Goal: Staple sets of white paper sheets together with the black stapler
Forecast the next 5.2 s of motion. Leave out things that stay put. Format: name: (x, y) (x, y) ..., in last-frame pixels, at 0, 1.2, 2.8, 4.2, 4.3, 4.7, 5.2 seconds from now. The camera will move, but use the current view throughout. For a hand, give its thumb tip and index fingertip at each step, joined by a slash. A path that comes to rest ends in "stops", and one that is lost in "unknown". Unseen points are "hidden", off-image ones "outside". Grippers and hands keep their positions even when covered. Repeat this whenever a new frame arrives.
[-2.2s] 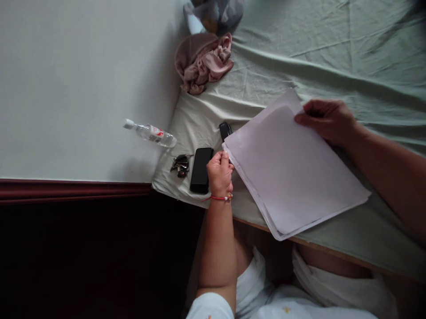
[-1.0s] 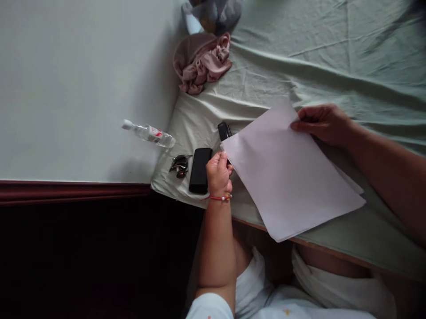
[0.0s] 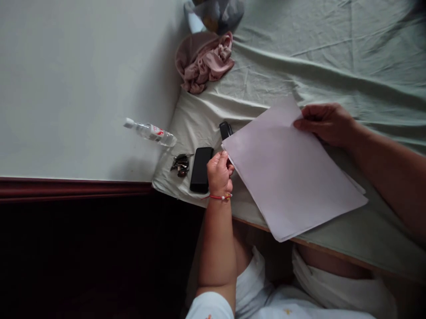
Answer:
left hand: (230, 146)/(229, 158) (228, 148)/(229, 158) (222, 146)/(222, 159) (221, 150)/(223, 156) (221, 146)/(220, 156) (222, 147)/(221, 153) (228, 148)/(226, 153)
right hand: (290, 127)/(307, 127) (289, 129)/(298, 129) (290, 131)/(290, 129) stops

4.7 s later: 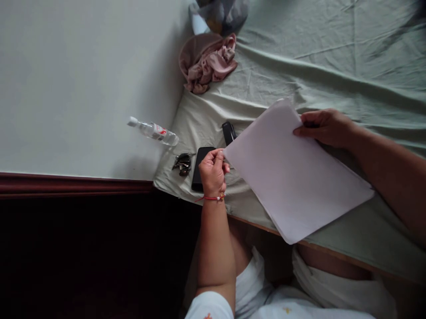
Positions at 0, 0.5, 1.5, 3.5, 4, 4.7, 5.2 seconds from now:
stack of white paper sheets: (295, 172) (295, 172) (275, 159) (267, 136) (268, 140) (277, 137) (277, 145)
left hand: (225, 146)/(224, 152) (231, 148)/(228, 153) (212, 146)/(213, 154) (220, 144)/(226, 142) (221, 143)/(228, 139) (246, 164)/(242, 163) (244, 165)/(242, 164)

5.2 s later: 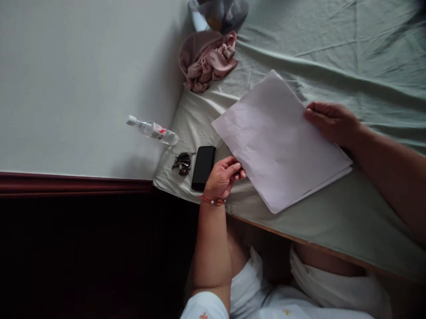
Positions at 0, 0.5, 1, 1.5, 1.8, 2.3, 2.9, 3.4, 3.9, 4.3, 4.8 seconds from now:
stack of white paper sheets: (278, 144) (279, 147) (278, 145) (280, 139) (280, 141) (280, 140) (280, 140) (282, 154) (288, 164) (291, 164) (294, 169)
left hand: (245, 164)/(243, 163) (244, 164)/(244, 164) (246, 165)/(245, 162) (254, 161)/(248, 168) (253, 162)/(247, 169) (258, 164)/(251, 174) (256, 165)/(250, 173) (230, 150)/(222, 156) (224, 148)/(217, 155) (229, 150)/(221, 156) (224, 147)/(221, 157)
right hand: (299, 112)/(307, 122) (299, 113)/(308, 123) (299, 112)/(309, 122) (299, 111)/(309, 121) (296, 116)/(307, 121) (296, 117)/(308, 120) (295, 119)/(306, 123) (294, 128)/(301, 130) (292, 134)/(301, 135) (293, 131)/(300, 135) (296, 135)/(301, 137)

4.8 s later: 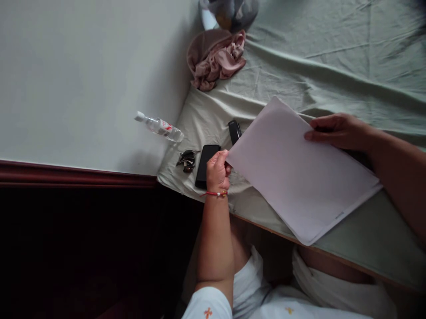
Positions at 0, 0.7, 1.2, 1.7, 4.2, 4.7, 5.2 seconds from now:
stack of white paper sheets: (300, 172) (300, 172) (301, 172) (302, 172) (307, 182) (306, 176) (308, 178)
left hand: (230, 146)/(227, 157) (234, 146)/(232, 156) (238, 153)/(234, 154) (241, 155)/(235, 152) (237, 154)/(235, 153) (226, 152)/(229, 140) (229, 161)/(242, 143)
right hand: (303, 138)/(308, 140) (304, 136)/(308, 139) (304, 135)/(306, 137) (301, 138)/(309, 139) (302, 137)/(295, 137) (303, 133)/(297, 133) unknown

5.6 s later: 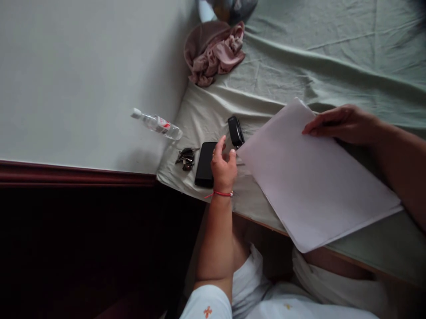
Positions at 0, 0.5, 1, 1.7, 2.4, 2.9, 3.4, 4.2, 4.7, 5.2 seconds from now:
stack of white paper sheets: (311, 177) (315, 183) (272, 145) (282, 127) (280, 122) (285, 111) (284, 112) (281, 119) stops
left hand: (230, 150)/(228, 137) (243, 151)/(247, 159) (219, 145)/(216, 152) (234, 151)/(231, 148) (227, 147)/(223, 157) (237, 151)/(230, 153) (227, 146)/(227, 155) (224, 145)/(222, 154) (240, 156)/(234, 150) (228, 148)/(229, 152)
right hand: (308, 135)/(302, 133) (311, 138)/(305, 138) (312, 141)/(296, 127) (312, 116)/(314, 106) (319, 110)/(322, 100) (321, 104)/(326, 99) (321, 103)/(323, 99) (321, 107)/(322, 98) (323, 106)/(322, 96) (323, 104)/(321, 94)

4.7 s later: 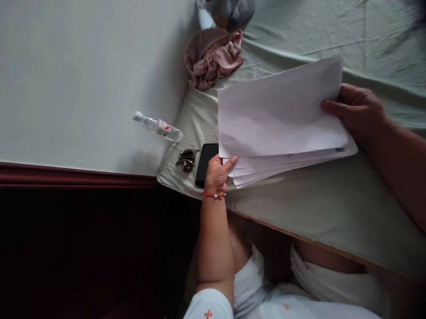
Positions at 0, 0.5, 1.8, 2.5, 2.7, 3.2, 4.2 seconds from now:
stack of white paper sheets: (283, 120) (281, 119) (279, 121) (280, 121) (278, 120) (276, 101) (283, 106)
left hand: (240, 156)/(234, 150) (229, 148)/(229, 152) (222, 147)/(221, 151) (219, 144)/(222, 148) (229, 148)/(222, 147) (225, 155)/(211, 154) (244, 165)/(239, 162)
right hand: (319, 108)/(317, 99) (319, 106)/(317, 96) (319, 110)/(318, 98) (319, 109)/(315, 98) (322, 110)/(318, 96) (325, 109)/(328, 93) (312, 130)/(318, 121)

